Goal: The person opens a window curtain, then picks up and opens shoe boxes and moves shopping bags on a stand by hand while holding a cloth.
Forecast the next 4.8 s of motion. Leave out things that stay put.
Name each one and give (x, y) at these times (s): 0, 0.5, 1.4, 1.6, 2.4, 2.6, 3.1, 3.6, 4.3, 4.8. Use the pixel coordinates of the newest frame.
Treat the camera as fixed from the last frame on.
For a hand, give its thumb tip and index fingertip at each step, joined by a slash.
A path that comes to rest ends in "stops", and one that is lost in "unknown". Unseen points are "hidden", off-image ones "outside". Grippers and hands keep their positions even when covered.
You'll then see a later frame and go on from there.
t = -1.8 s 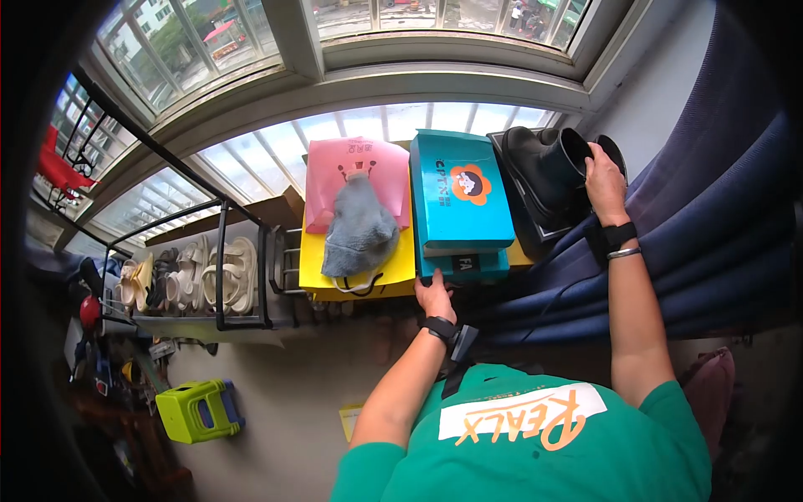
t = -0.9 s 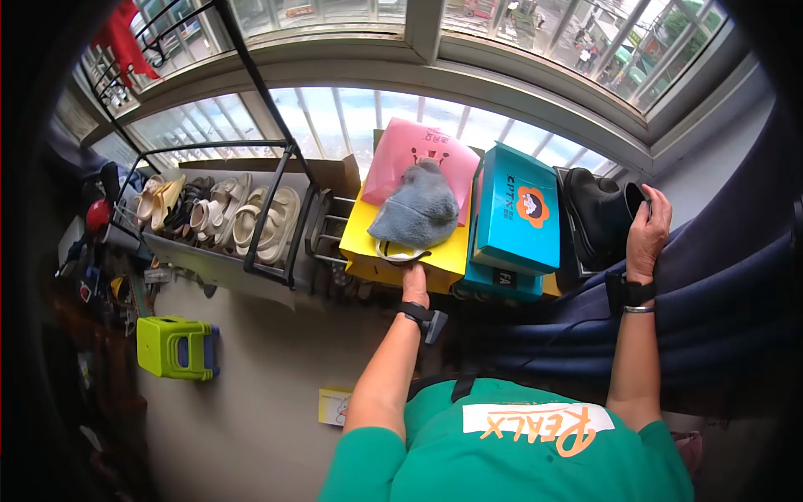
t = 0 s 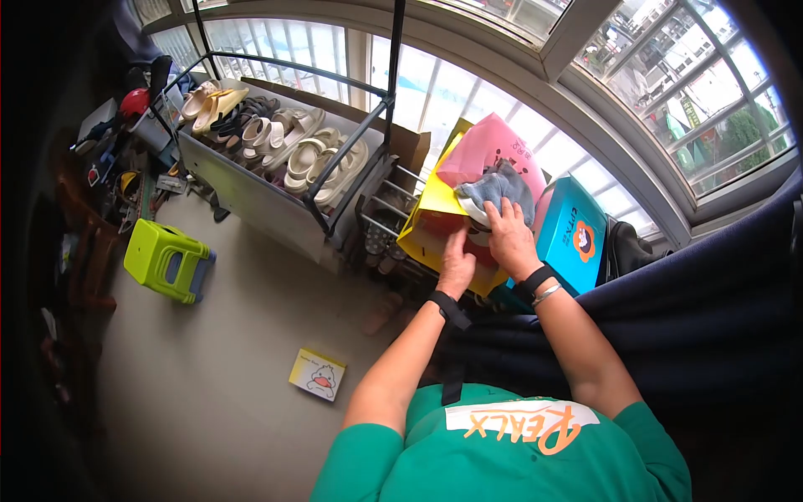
red Nike shoe box: (442, 226) hidden hidden hidden (428, 272) (423, 264) (443, 264) (448, 267) (362, 346) (297, 326)
grey-blue cloth: (497, 193) (498, 190) (495, 200) (494, 198) (490, 201) (490, 200) (492, 199) (485, 189) (482, 201) (477, 211)
left hand: (464, 255)/(458, 223) (464, 214)/(458, 207) (448, 233)/(443, 226) (442, 233)/(440, 226) (439, 263)/(438, 255) (431, 261)/(429, 251) (436, 254)/(435, 250) (448, 279)/(446, 278) (292, 381)/(293, 369) (321, 377)/(317, 382)
right hand: (495, 233)/(488, 203) (500, 228)/(491, 204) (490, 248)/(483, 226) (481, 253)/(479, 227) (502, 233)/(495, 197) (501, 231)/(495, 196) (483, 255)/(477, 224) (471, 233)/(467, 210) (474, 256)/(469, 220) (465, 268)/(469, 228)

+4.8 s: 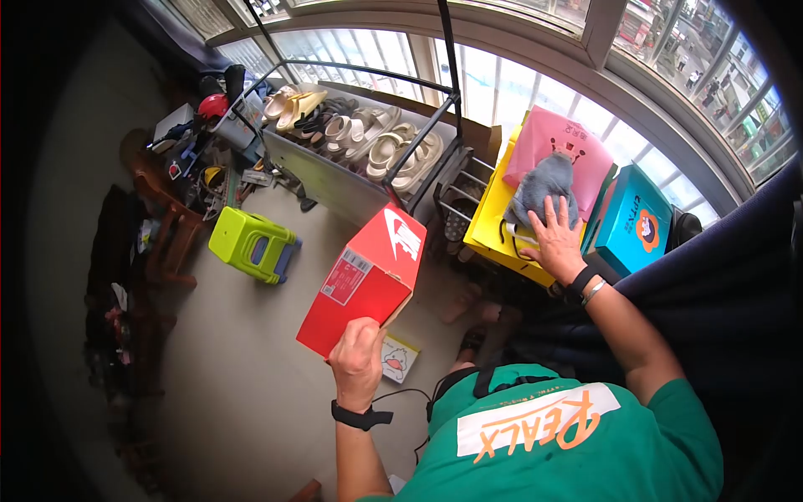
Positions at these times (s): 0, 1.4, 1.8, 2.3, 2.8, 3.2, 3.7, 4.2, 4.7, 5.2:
red Nike shoe box: (366, 284) (445, 333) (478, 309) (469, 282) (449, 272) (427, 295) (460, 300) (470, 288) (451, 282) (440, 356)
left hand: (380, 330)/(376, 333) (483, 365)/(482, 362) (486, 354)/(491, 345) (465, 345)/(470, 336) (479, 360)/(487, 336) (377, 376)/(355, 341) (429, 316)/(422, 288) (442, 319)/(445, 281) (352, 342)/(339, 311) (397, 372)/(366, 327)
right hand: (529, 250)/(533, 212) (460, 330)/(438, 288) (463, 325)/(438, 283) (471, 283)/(461, 238) (485, 247)/(491, 192) (483, 254)/(487, 198) (489, 295)/(472, 236) (508, 286)/(499, 227) (503, 256)/(503, 214) (440, 341)/(424, 302)

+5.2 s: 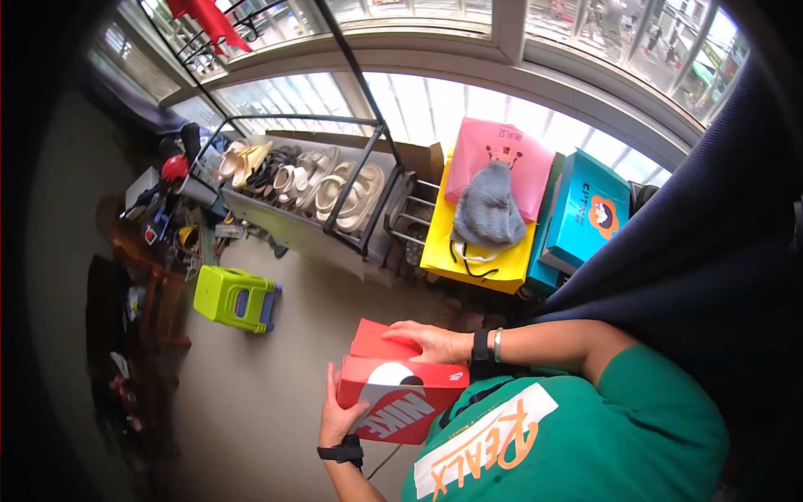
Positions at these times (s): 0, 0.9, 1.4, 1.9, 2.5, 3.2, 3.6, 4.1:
red Nike shoe box: (399, 387) (400, 409) stops
teal shoe box with orange flower logo: (588, 211) (588, 211) (588, 211) (594, 217) (595, 198) (422, 295) (400, 319) (389, 333)
left hand: (371, 404)/(337, 367) (358, 416)/(337, 399) (408, 314)/(403, 301) (566, 228)/(557, 218) (565, 221)/(550, 199) (394, 350)/(383, 322) (380, 372)/(370, 348) (373, 381)/(362, 361)
right hand: (403, 370)/(382, 336) (500, 291)/(494, 278) (607, 265)/(635, 253) (616, 251)/(615, 257) (616, 246)/(615, 235) (523, 218)/(538, 214) (513, 208)/(540, 209) (527, 203)/(528, 202)

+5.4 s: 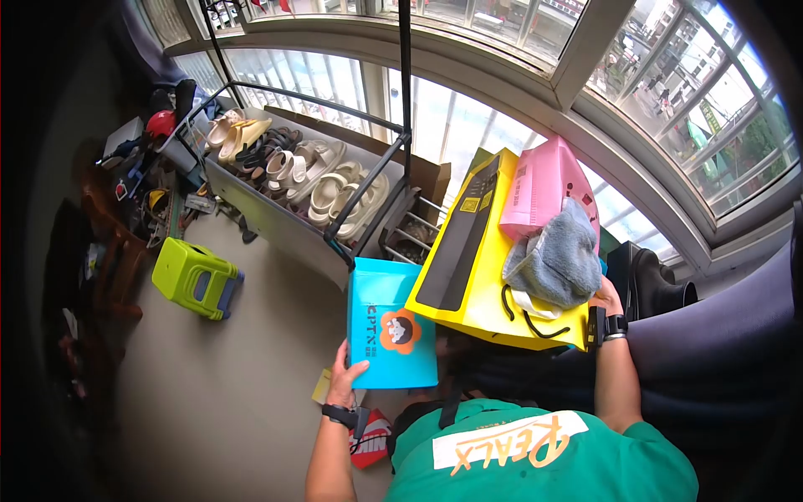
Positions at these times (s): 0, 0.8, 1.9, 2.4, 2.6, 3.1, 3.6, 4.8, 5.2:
teal shoe box with black FASHION stripe: (604, 267) (604, 267) (604, 267) (604, 267) (602, 293) (605, 296) (616, 295) (609, 284) (605, 283)
left hand: (368, 362)/(353, 336) (441, 239)/(445, 236) (436, 256)/(425, 242) (514, 304)/(525, 286) (529, 349)/(552, 337) (505, 321)/(530, 314) (537, 340)/(558, 327) (552, 273)/(551, 264) (558, 306)/(562, 279)
right hand: (584, 264)/(572, 260) (571, 254)/(565, 246) (554, 338)/(576, 300) (552, 344)/(564, 308) (550, 330)/(550, 304) (586, 335)/(618, 311) (588, 338)/(620, 316) (556, 343)/(576, 306) (546, 342)/(562, 311)

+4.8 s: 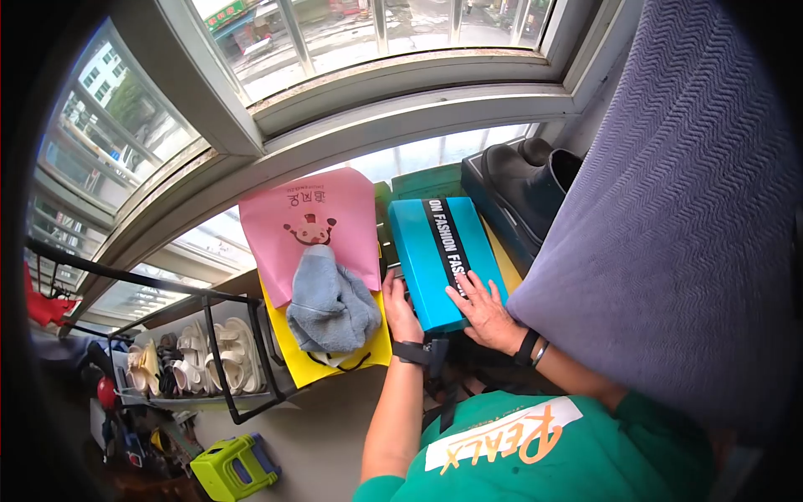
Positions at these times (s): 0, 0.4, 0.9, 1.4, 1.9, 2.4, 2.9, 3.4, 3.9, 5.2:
teal shoe box with black FASHION stripe: (447, 260) (443, 262) (438, 277) stops
yellow shopping bag: (326, 333) (326, 333) (326, 333) (326, 333) (344, 341) (338, 309) (310, 318) (337, 284) stops
pink shopping bag: (311, 232) (311, 232) (311, 232) (321, 232) (328, 233) (385, 226) (352, 232) (354, 238) (379, 233) (420, 264)
grey-blue cloth: (330, 305) (330, 305) (330, 305) (354, 301) (358, 311) (414, 317) (342, 311) (358, 304) (342, 324) (328, 292)
left hand: (403, 279)/(399, 267) (436, 300)/(417, 276) (346, 333)/(285, 319) (346, 328)/(318, 304) (356, 336)/(324, 309) (410, 341)/(387, 312) (314, 317)/(288, 287) (329, 312)/(320, 284) (303, 322)/(283, 305) (333, 303)/(305, 275)
right hand: (466, 330)/(448, 290) (459, 334)/(446, 299) (447, 320)/(443, 293) (385, 276)/(403, 252) (388, 262)/(383, 254) (447, 266)/(438, 258) (389, 294)/(382, 298) (410, 245)/(422, 220) (451, 212)/(449, 201) (450, 252)/(440, 229)

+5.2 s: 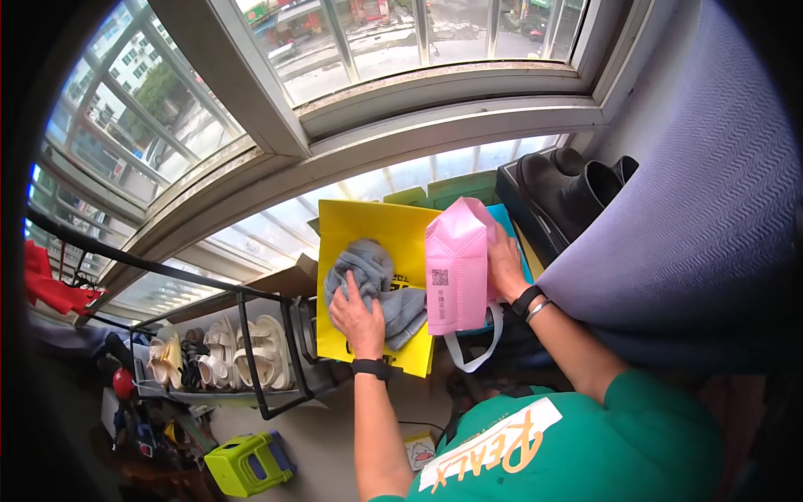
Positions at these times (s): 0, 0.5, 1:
pink shopping bag: (459, 266) (485, 267) (476, 272)
grey-blue cloth: (373, 291) (371, 292) (335, 290)
left hand: (374, 302)/(348, 274) (349, 302)/(333, 275) (311, 319)/(279, 299)
right hand: (488, 255)/(479, 233) (500, 245)/(500, 220) (467, 273)/(470, 237)

